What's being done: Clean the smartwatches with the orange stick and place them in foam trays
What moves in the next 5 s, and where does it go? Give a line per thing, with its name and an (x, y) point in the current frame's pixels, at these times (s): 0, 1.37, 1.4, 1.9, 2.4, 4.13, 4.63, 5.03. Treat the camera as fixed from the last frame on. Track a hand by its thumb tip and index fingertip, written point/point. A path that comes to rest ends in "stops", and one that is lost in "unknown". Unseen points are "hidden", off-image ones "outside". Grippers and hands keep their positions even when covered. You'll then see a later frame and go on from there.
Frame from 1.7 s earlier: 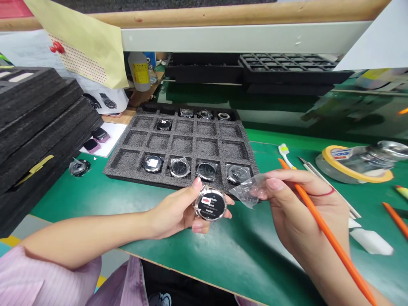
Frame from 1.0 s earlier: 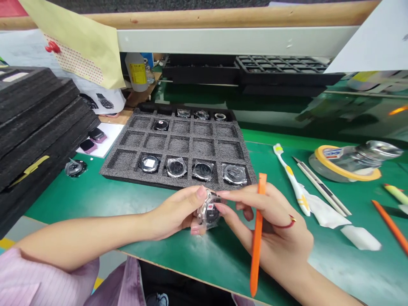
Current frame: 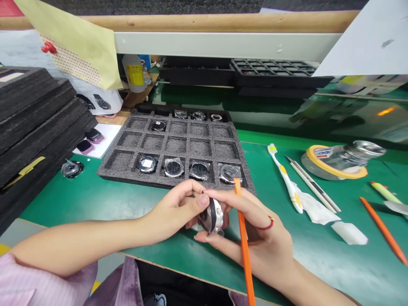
round silver and black smartwatch: (212, 216) (207, 210) (206, 208) (203, 212) (203, 216) (199, 218) (199, 214) (198, 212)
long orange stick: (245, 242) (254, 245) (262, 245) outside outside hidden hidden hidden
left hand: (214, 193)/(205, 203) (223, 220)/(193, 199) (222, 219)/(192, 199) (215, 218)/(215, 206) (215, 229)/(215, 218) (213, 235)/(205, 219) (213, 233)/(205, 214) (215, 227)/(203, 214)
right hand: (200, 228)/(204, 195) (209, 249)/(207, 188) (217, 260)/(209, 187) outside (401, 140)/(392, 157) unknown

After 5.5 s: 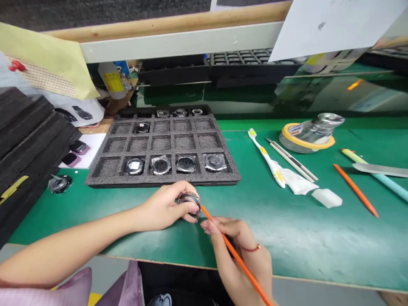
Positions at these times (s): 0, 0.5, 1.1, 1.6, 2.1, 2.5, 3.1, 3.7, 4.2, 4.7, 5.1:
round silver and black smartwatch: (189, 202) (191, 200) (191, 204) (188, 201) (193, 209) (193, 210) (194, 208) stops
long orange stick: (236, 256) (225, 262) (252, 274) outside (385, 154) (256, 238) (244, 255) (241, 258) (248, 276) (245, 274) (239, 276)
left hand: (201, 207)/(198, 202) (202, 204)/(198, 200) (199, 203)/(198, 199) (204, 207)/(198, 202) (199, 212)/(202, 207) (201, 213)/(202, 211) (201, 208)/(200, 207) (200, 207)/(200, 205) stops
right hand: (210, 226)/(211, 235) (210, 229)/(207, 235) (218, 233)/(216, 242) (382, 104)/(357, 115) (306, 137)/(299, 144) (212, 212)/(210, 217) (212, 221)/(215, 232) (213, 227)/(214, 238) (212, 226)/(212, 236) (214, 230)/(214, 241) (212, 226)/(211, 234)

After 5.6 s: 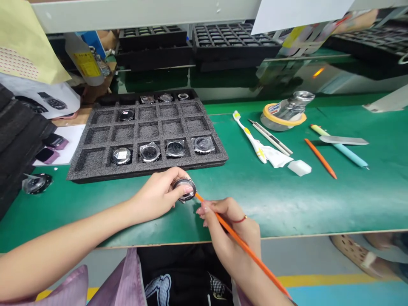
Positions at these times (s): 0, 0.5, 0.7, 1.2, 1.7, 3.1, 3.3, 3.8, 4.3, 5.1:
long orange stick: (244, 246) (238, 245) (234, 239) (379, 103) (362, 101) (246, 210) (245, 212) (237, 229) (253, 246) (253, 221)
left hand: (191, 185)/(190, 185) (191, 186)/(189, 184) (191, 185)/(189, 184) (190, 187)/(200, 184) (188, 193)/(197, 179) (191, 193)/(193, 190) (191, 192)/(193, 189) (190, 189)/(191, 188) (187, 189)/(200, 178) (189, 193)/(189, 189)
right hand: (206, 209)/(206, 218) (205, 203)/(205, 213) (205, 206)/(205, 217) (339, 85)/(313, 97) (315, 89)/(300, 104) (204, 194)/(209, 200) (203, 194)/(209, 201) (204, 200)/(209, 207) (208, 211)/(209, 219) (206, 198)/(209, 201)

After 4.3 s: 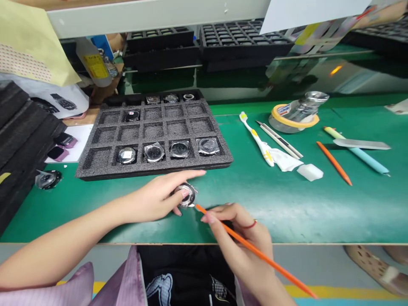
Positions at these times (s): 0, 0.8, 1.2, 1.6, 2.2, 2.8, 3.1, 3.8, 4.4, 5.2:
long orange stick: (255, 250) (256, 225) (255, 241) (220, 246) (233, 238) (228, 238) (234, 238) (225, 251) (238, 249) (407, 126)
left hand: (189, 190)/(203, 179) (191, 195)/(191, 190) (191, 192)/(195, 187) (197, 187)/(192, 187) (194, 185)/(194, 187) (192, 185)/(193, 187) (191, 185)/(193, 187) (191, 182)/(191, 186) (189, 179)/(189, 186) (196, 200)/(201, 189)
right hand: (210, 213)/(210, 222) (208, 200)/(211, 203) (211, 208)/(213, 213) (200, 213)/(193, 219) (208, 207)/(207, 214) (205, 206)/(203, 212) (205, 205)/(205, 211) (205, 209)/(203, 218) (202, 207)/(202, 213) (334, 111)/(311, 117)

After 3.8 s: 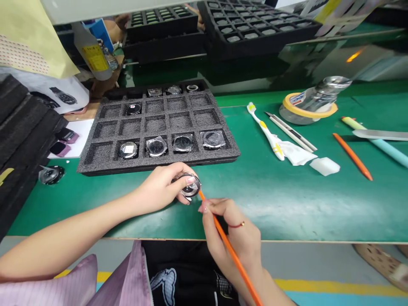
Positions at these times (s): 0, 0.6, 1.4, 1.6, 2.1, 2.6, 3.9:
round silver and black smartwatch: (190, 184) (189, 185) (193, 192) (187, 192) (189, 195) stops
long orange stick: (231, 249) (245, 248) outside outside (284, 193) (269, 230) (255, 219)
left hand: (194, 178)/(194, 181) (192, 175)/(192, 182) (199, 196)/(204, 184) (198, 202)/(193, 187) (194, 195)/(197, 189) (200, 207)/(197, 190) (199, 213)/(195, 190)
right hand: (209, 205)/(207, 214) (206, 203)/(206, 209) (357, 97)/(328, 105) (380, 54)/(351, 74) (228, 180)/(226, 187) (211, 199)/(212, 206) (208, 199)/(209, 210)

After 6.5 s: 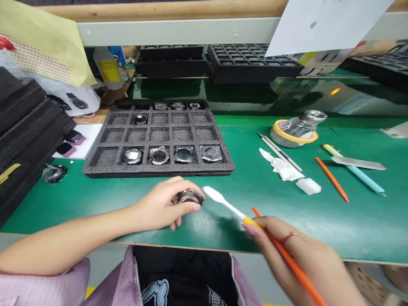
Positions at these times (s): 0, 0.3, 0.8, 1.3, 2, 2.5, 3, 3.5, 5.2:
round silver and black smartwatch: (190, 198) (186, 201) (189, 198) (190, 197) (189, 195) (188, 190) (186, 187) (185, 185) (104, 161)
long orange stick: (269, 261) (270, 264) (322, 270) (308, 268) (289, 264) (294, 238) (264, 232) (294, 221) hidden
clear plastic protective film: hidden hidden hidden (197, 198) (197, 196) (196, 188) (193, 181) (192, 177) hidden
white and yellow toothbrush: (228, 225) (231, 228) (267, 226) (257, 227) (243, 228) (253, 190) (234, 198) (262, 183) (257, 178)
left hand: (201, 206)/(202, 197) (202, 212)/(192, 200) (199, 207)/(190, 194) (196, 193)/(192, 194) (192, 184)/(187, 190) (195, 176)/(191, 190) (189, 173)/(190, 184) (187, 171)/(187, 180) (140, 119)/(138, 117)

